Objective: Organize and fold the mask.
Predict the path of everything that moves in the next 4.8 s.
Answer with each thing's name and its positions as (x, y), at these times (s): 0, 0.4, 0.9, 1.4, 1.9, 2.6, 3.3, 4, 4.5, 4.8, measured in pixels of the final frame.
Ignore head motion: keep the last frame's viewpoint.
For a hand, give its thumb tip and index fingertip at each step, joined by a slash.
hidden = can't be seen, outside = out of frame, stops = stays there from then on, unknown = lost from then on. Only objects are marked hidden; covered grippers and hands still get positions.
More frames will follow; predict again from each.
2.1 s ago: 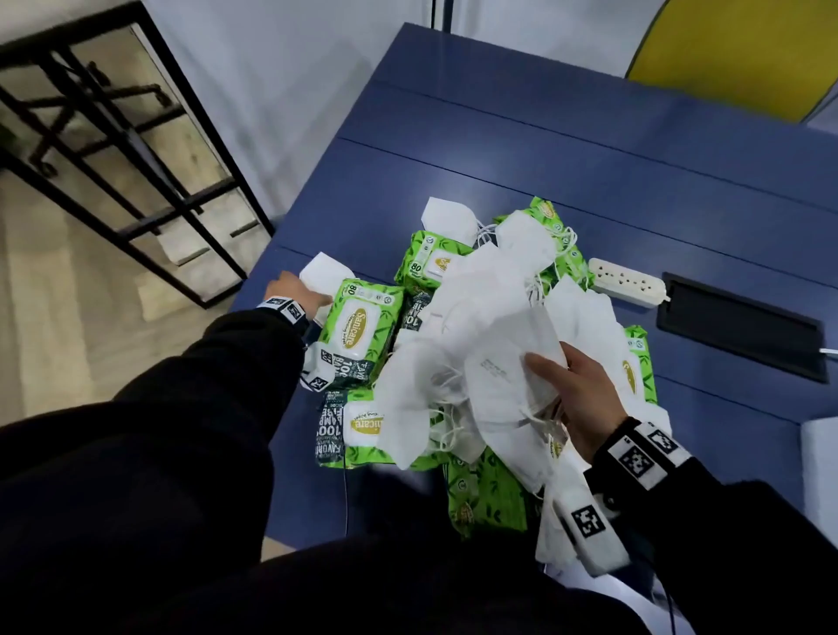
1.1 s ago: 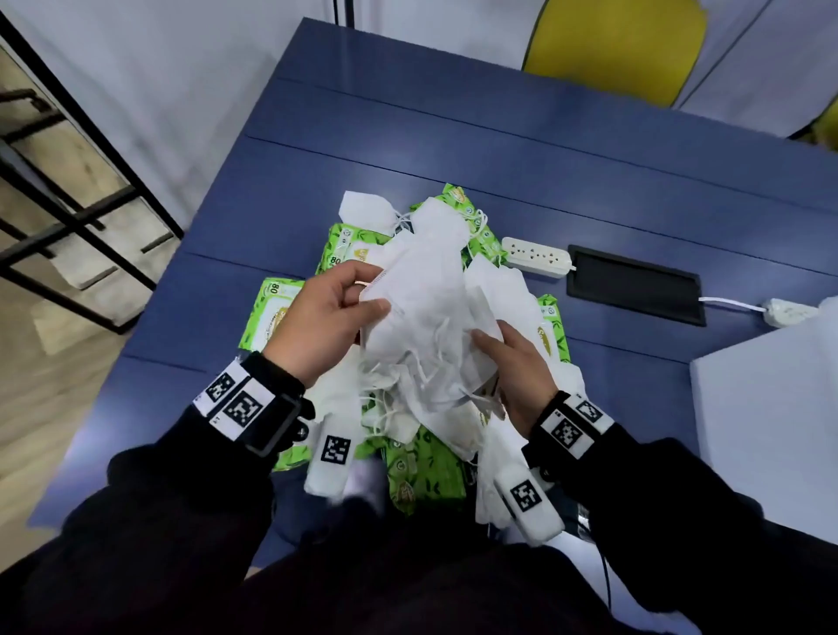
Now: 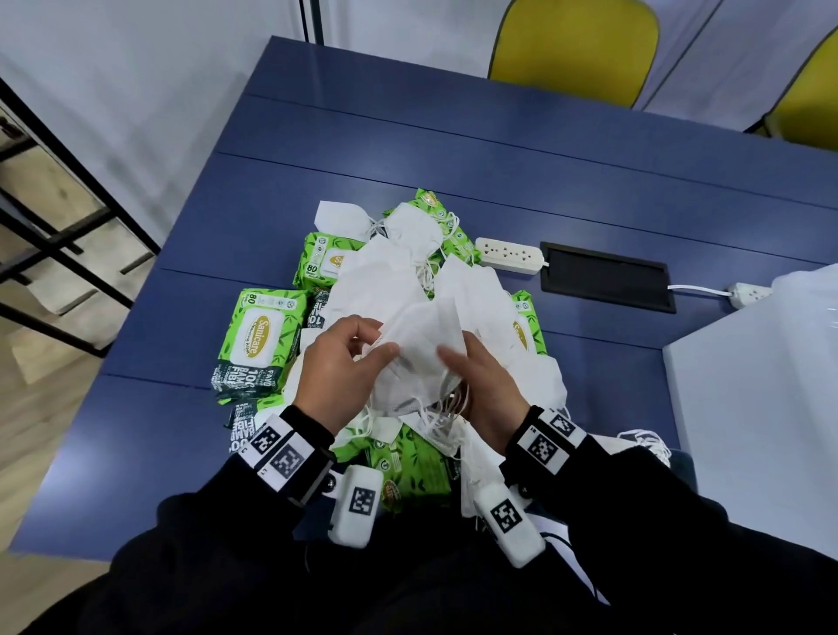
stack of white folded masks: (419, 356) (413, 368) (384, 365) (413, 353) (432, 283) (417, 217) (462, 168) (443, 339) (452, 360) (442, 375)
white folded mask: (343, 220) (343, 220) (343, 220) (343, 220) (343, 220) (344, 219) (340, 176) (361, 336) (376, 312) (391, 351)
left hand: (396, 344)/(381, 345) (402, 367)/(403, 337) (373, 367)/(361, 331) (395, 352)/(396, 298) (354, 211)/(353, 205) (351, 240)/(311, 214) (328, 188)/(323, 190) (360, 351)/(367, 335) (354, 329)/(328, 279) (356, 339)/(362, 328)
right hand: (435, 346)/(430, 337) (423, 407)/(421, 364) (464, 354)/(457, 353) (433, 333)/(431, 341) (447, 280)/(443, 277) (421, 210)/(432, 219) (470, 166)/(461, 175) (456, 338)/(463, 339) (469, 350)/(466, 344) (466, 352)/(460, 353)

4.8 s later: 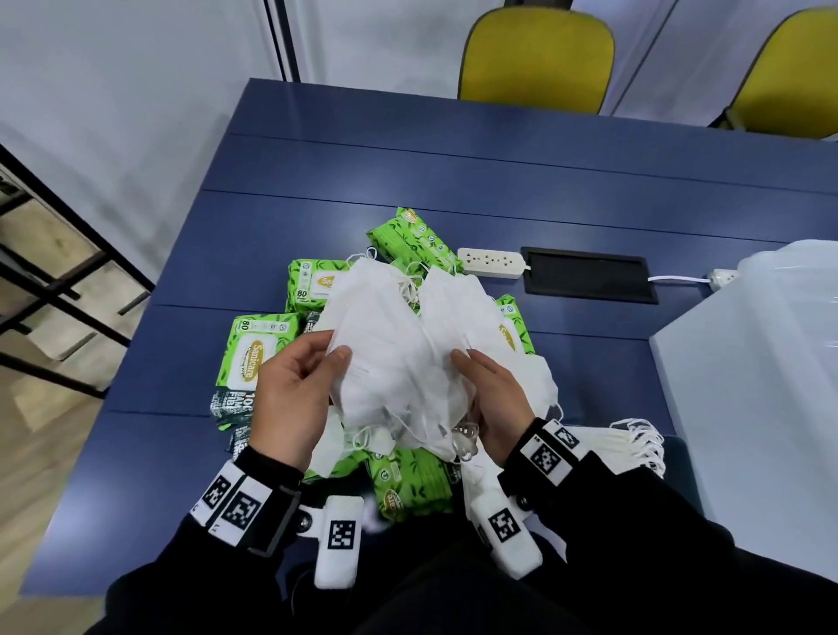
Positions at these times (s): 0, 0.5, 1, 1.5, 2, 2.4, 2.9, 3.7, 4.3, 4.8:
stack of white folded masks: (429, 380) (410, 398) (416, 390) (382, 390) (375, 376) (381, 379) (367, 380) (411, 377) (418, 392) (419, 398)
left hand: (343, 351)/(347, 340) (375, 384)/(365, 372) (386, 373)/(373, 377) (370, 387)/(361, 365) (361, 374)/(353, 356) (368, 380)/(358, 361) (350, 381)/(344, 363) (413, 432)/(396, 348) (400, 452)/(400, 363) (403, 423)/(401, 364)
right hand: (450, 356)/(444, 357) (447, 366)/(441, 365) (423, 371)/(421, 359) (439, 415)/(437, 416) (411, 399)/(417, 382) (416, 421)/(424, 417) (443, 363)/(447, 377) (423, 337)/(416, 324) (421, 366)/(425, 339) (414, 371)/(409, 350)

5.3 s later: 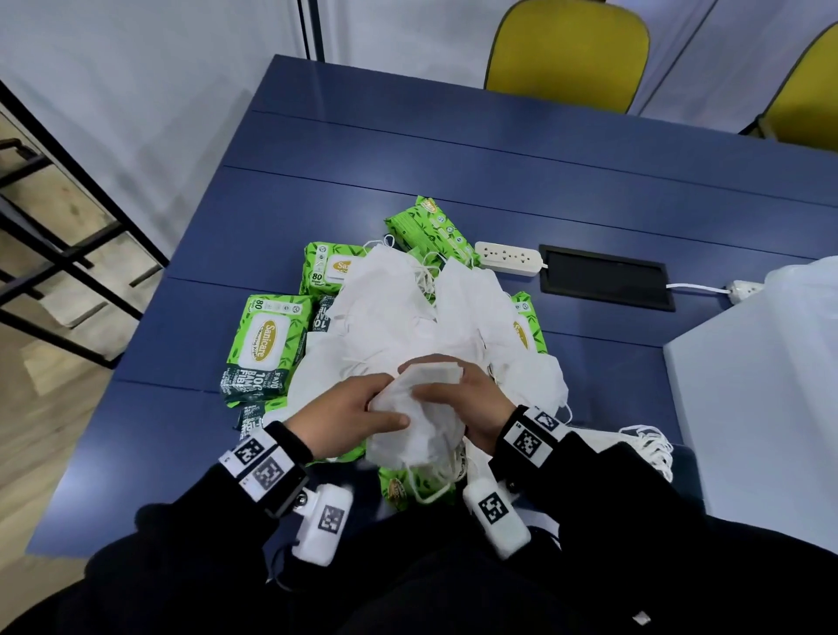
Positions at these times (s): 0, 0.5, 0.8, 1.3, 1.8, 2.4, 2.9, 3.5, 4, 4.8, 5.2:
stack of white folded masks: (416, 416) (284, 346) (292, 344) (304, 327) (382, 369) (400, 393) (416, 386) (427, 423) (434, 394) (436, 430) (441, 417)
white folded mask: hidden (431, 365) (430, 361) (455, 323) (437, 365) hidden hidden hidden hidden hidden hidden
left hand: (413, 421)/(410, 403) (276, 358)/(279, 331) (276, 347)/(284, 328) (282, 315)/(296, 296) (367, 346)/(395, 340) (395, 374)/(399, 351) (400, 369)/(396, 322) (424, 400)/(437, 341) (429, 401)/(420, 342) (417, 515)/(435, 381) (417, 482)/(433, 394)
right hand: (414, 392)/(409, 376) (428, 347)/(437, 330) (428, 348)/(439, 338) (483, 303)/(477, 304) (462, 352)/(458, 349) (440, 365)/(435, 360) (442, 330)/(415, 345) (431, 394)/(416, 358) (431, 364)/(439, 353) (445, 359)/(442, 368) (472, 341)/(455, 346)

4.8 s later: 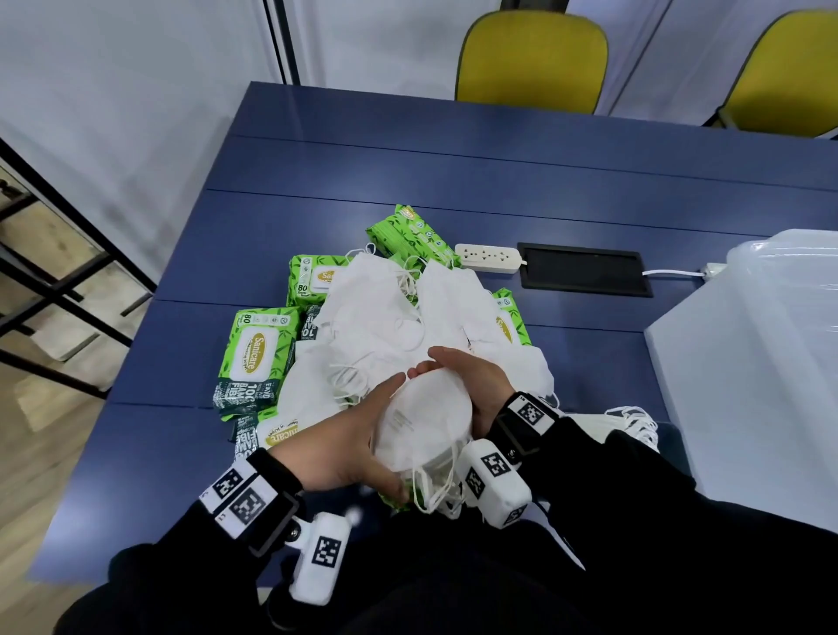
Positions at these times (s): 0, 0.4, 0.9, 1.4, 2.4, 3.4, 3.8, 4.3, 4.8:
stack of white folded masks: (423, 422) (426, 408) (424, 400) (425, 408) (423, 388) (410, 410) (430, 445) (517, 428) (642, 438)
left hand: (407, 503)/(419, 375) (406, 473)/(418, 389) (403, 467)/(415, 399) (424, 459)/(413, 392) (403, 406)/(399, 357) (402, 397)/(393, 372) (436, 432)/(428, 414) (509, 420)/(484, 402) (638, 438)/(622, 420)
right hand: (427, 354)/(425, 362) (450, 334)/(435, 340) (444, 337)/(421, 328) (433, 339)/(423, 352) (419, 377)/(417, 368) (415, 419)/(431, 399) (468, 452)/(475, 451) (598, 415)/(594, 421) (656, 474)/(650, 423)

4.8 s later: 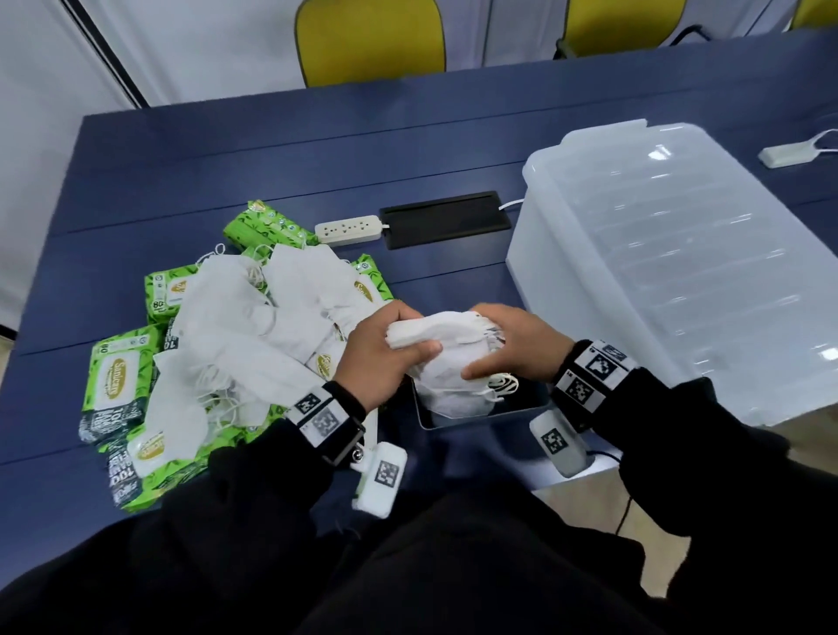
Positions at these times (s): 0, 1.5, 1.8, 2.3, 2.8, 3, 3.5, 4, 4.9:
stack of white folded masks: (445, 347) (461, 386) (464, 388) (461, 384) (466, 380) (467, 380) (460, 382) (459, 378) (452, 378)
bundle of white masks with ear loops: (461, 395) (456, 362) (458, 363) (455, 360) (460, 359) (462, 359) (454, 360) hidden hidden
left hand: (438, 348)/(419, 336) (433, 406)/(441, 388) (435, 433)/(446, 408) (438, 425)/(450, 409) (435, 414)/(445, 405) (439, 409)/(449, 399) (435, 411)/(447, 395) (447, 415)/(445, 377) (442, 411)/(420, 357)
right hand: (461, 375)/(461, 333) (488, 372)/(485, 333) (492, 374)/(499, 362) (482, 393)/(483, 386) (490, 361)/(505, 362) (493, 373)/(472, 327) (484, 386)/(486, 378) (477, 394)/(479, 357) (479, 399)/(466, 343)

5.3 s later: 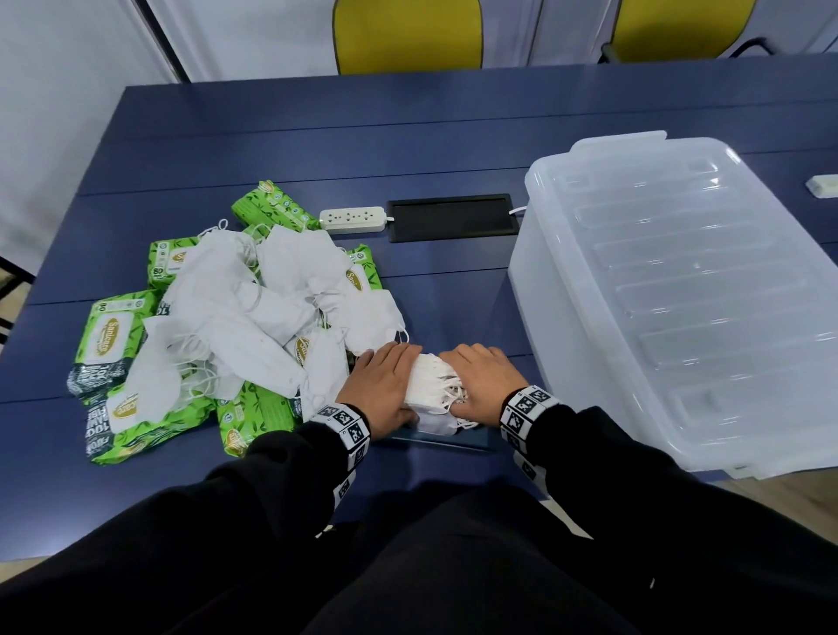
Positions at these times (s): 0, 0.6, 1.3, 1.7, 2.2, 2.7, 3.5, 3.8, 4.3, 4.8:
stack of white folded masks: (432, 386) (436, 385) (430, 377) (417, 401) (408, 400) (401, 410) (402, 390) (405, 381) (387, 362) (355, 367)
left hand: (416, 420)/(415, 349) (402, 402)/(413, 362) (419, 407)/(410, 350) (402, 414)/(406, 377) (391, 411)/(393, 383) (386, 424)/(390, 392) (383, 408)/(384, 379) (385, 400)/(384, 368) (386, 387)/(386, 360) (358, 387)/(340, 357)
right hand: (449, 405)/(441, 359) (452, 392)/(449, 375) (455, 369)/(460, 375) (439, 382)/(441, 375) (429, 390)/(437, 381) (437, 386)/(440, 385) (436, 369)/(426, 363) (439, 373)/(432, 366) (431, 296)/(438, 298) (367, 397)/(373, 340)

